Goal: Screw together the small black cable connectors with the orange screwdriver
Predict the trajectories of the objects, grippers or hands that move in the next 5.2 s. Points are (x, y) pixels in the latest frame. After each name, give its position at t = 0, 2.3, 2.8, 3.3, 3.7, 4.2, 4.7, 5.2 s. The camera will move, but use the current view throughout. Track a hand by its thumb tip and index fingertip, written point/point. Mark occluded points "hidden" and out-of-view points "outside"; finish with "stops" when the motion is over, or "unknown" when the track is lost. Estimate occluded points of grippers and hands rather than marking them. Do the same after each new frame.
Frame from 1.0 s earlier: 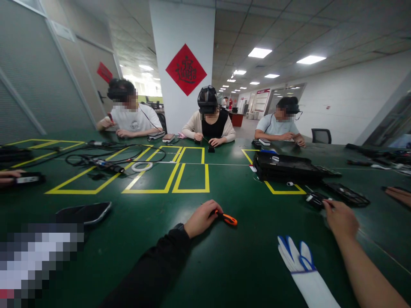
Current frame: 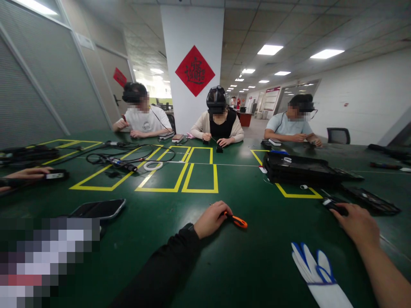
orange and black screwdriver: (236, 220) hidden (244, 225) (235, 216) (228, 210) (225, 206) (226, 206) (245, 181)
small black cable connector: (335, 207) (178, 192) (159, 194) (165, 196) (165, 196) (169, 192) (181, 198) (210, 190)
small black cable connector: (337, 201) hidden hidden (168, 188) stops
right hand: (333, 210)/(337, 206) (172, 191)/(179, 185) (152, 191)/(162, 184) (182, 185)/(184, 173) (235, 213)/(231, 206) (233, 214)/(231, 201) (232, 210)/(231, 208) (246, 184)/(243, 185)

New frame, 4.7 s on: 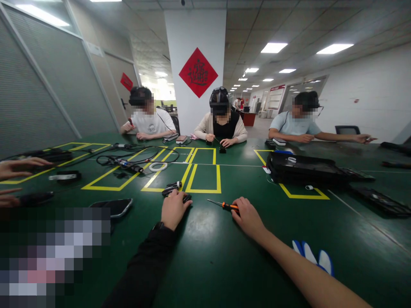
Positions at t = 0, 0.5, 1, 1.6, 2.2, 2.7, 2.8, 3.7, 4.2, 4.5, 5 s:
orange and black screwdriver: (228, 206) (248, 182) (233, 193) (230, 203) stops
small black cable connector: (184, 198) (212, 191) (209, 194) (206, 194) (207, 193) (208, 197) stops
left hand: (191, 201)/(187, 196) (216, 191)/(214, 187) (215, 192)/(214, 188) (213, 196)/(213, 191) (212, 193)/(213, 190) (214, 195)/(214, 194) stops
right hand: (234, 210)/(233, 208) (248, 185)/(245, 186) (236, 196)/(234, 196) (234, 208)/(232, 204) (234, 202)/(233, 200) (234, 203)/(231, 204) stops

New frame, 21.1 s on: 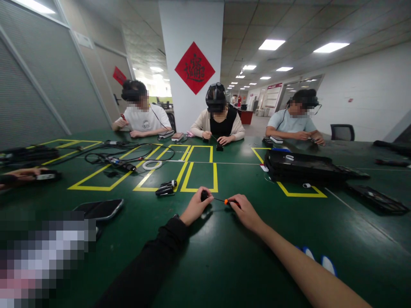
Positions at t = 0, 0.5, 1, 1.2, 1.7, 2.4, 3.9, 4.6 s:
orange and black screwdriver: (228, 202) (228, 201) (230, 202) (229, 202) (230, 202) (230, 202) (229, 204) (229, 211)
left hand: (212, 196)/(211, 195) (213, 199)/(211, 194) (213, 197)/(211, 194) (213, 197)/(211, 194) (214, 198)/(213, 196) (215, 199)/(212, 196) (213, 197)/(210, 195) (207, 188)/(210, 197)
right hand: (232, 203)/(228, 202) (231, 204)/(228, 203) (232, 204)/(228, 202) (232, 204)/(228, 202) (232, 205)/(229, 202) (232, 205)/(228, 202) (230, 208)/(228, 203) (227, 213)/(224, 209)

